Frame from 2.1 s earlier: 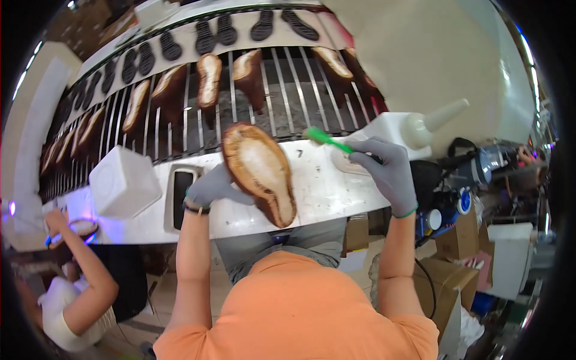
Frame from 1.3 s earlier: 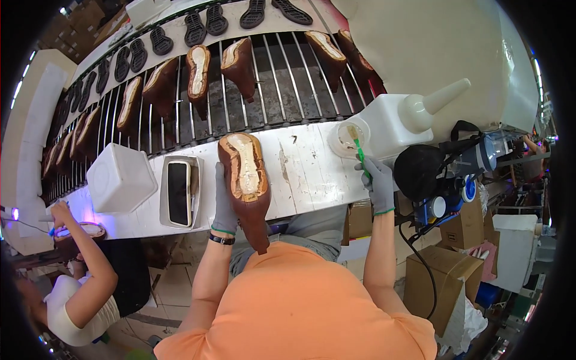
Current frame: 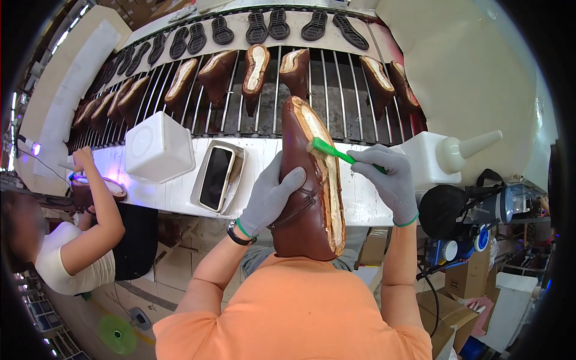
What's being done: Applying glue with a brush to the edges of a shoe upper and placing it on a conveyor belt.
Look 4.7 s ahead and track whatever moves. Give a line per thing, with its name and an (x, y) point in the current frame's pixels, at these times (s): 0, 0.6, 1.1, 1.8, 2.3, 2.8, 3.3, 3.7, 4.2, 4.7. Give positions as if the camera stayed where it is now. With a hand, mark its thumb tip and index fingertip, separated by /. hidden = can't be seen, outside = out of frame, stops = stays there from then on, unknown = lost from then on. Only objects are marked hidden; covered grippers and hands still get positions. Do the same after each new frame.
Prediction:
brown leather boot upper: (308, 184) (309, 179) (306, 188) (301, 181) (307, 190) (315, 211) (303, 217) (304, 215) (302, 218) (282, 184)
green glue brush: (346, 157) (335, 109) (345, 151) (344, 198) (357, 217) (355, 205) (343, 179) (331, 171) (351, 182) (359, 148)
left hand: (301, 170)/(300, 153) (313, 184)/(294, 150) (304, 172)/(304, 159) (289, 157)/(295, 146) (297, 154)/(306, 154) (320, 166)/(337, 179) (335, 223)/(332, 208) (326, 207)/(326, 190) (293, 193)/(301, 178) (281, 183)/(279, 169)
right hand: (355, 168)/(352, 152) (350, 121)/(345, 111) (363, 158)/(355, 147) (358, 201)/(351, 188) (371, 217)/(360, 203) (369, 206)/(355, 192) (357, 180)/(342, 169) (348, 175)/(336, 161) (366, 175)/(356, 167) (364, 161)/(363, 153)

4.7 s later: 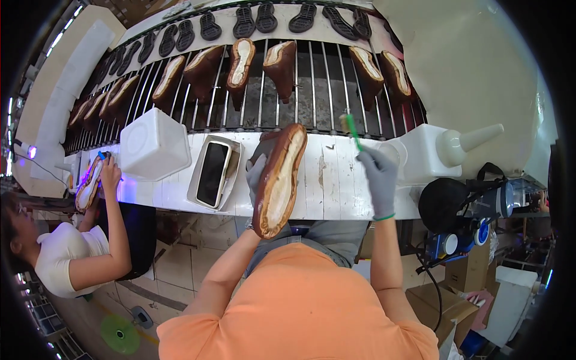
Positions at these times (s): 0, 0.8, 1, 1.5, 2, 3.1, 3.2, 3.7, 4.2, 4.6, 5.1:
brown leather boot upper: (279, 178) (283, 180) (280, 179) (273, 175) (301, 166) (327, 69) (323, 73) stops
green glue brush: (357, 141) (317, 172) (304, 197) (340, 188) (366, 176) (375, 190) (376, 189) (376, 183) stops
left hand: (278, 177)/(275, 163) (291, 193)/(275, 176) (292, 195)/(273, 176) (300, 186)/(290, 155) (301, 173)/(281, 140) (332, 99)/(317, 77) (329, 101)/(312, 84) (320, 103)/(308, 96) (300, 119)/(304, 116) (265, 124)/(257, 117) (268, 121)/(261, 114)
right hand: (362, 154)/(362, 146) (328, 183)/(324, 179) (319, 209)/(314, 201) (342, 209)/(336, 198) (368, 192)/(362, 186) (372, 197)/(361, 194) (372, 197)/(360, 194) (368, 183)/(366, 178) (302, 211)/(292, 208) (266, 230)/(250, 213) (276, 216)/(257, 199)

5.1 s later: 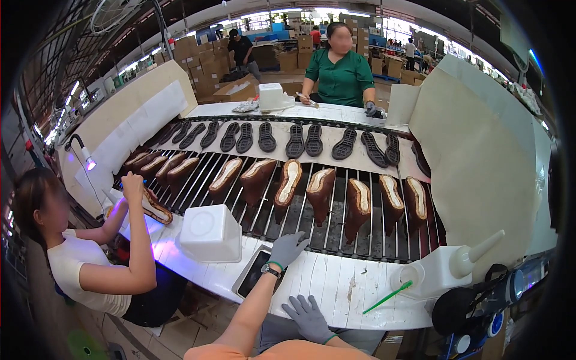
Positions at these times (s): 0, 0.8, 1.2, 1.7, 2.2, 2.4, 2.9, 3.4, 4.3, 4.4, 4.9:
right hand: (298, 321)/(285, 304) (296, 321)/(279, 310) (293, 322)/(280, 311) (295, 321)/(280, 310) (294, 322)/(284, 310) (293, 323)/(285, 311) (295, 323)/(286, 312) (297, 325)/(291, 317) stops

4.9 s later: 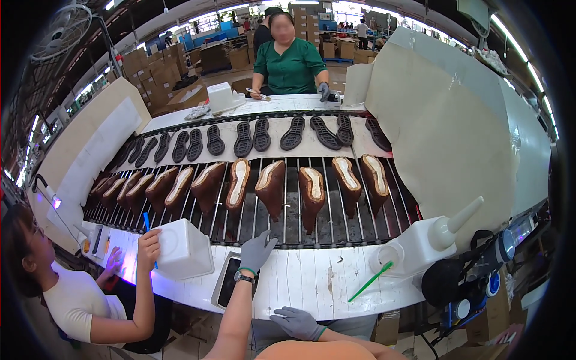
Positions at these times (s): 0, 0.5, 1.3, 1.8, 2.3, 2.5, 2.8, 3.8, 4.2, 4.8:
left hand: (276, 241)/(269, 232) (277, 240)/(269, 231) (277, 239)/(271, 231) (277, 243)/(270, 236) (278, 240)/(271, 233) (278, 240)/(271, 233) (247, 210)/(246, 203) (119, 170)/(126, 157) (305, 215)/(295, 199) (293, 248)/(286, 241)

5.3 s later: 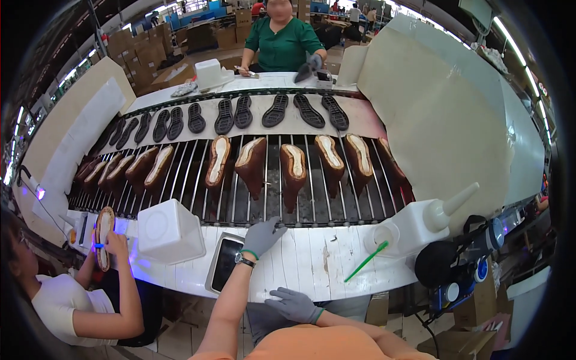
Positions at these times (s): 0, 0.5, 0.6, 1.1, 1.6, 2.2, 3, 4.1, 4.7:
left hand: (285, 229)/(277, 219) (287, 229)/(278, 219) (286, 229)/(278, 219) (286, 230)/(278, 225) (285, 227)/(276, 231) (286, 229)/(276, 231) (286, 229)/(276, 233) stops

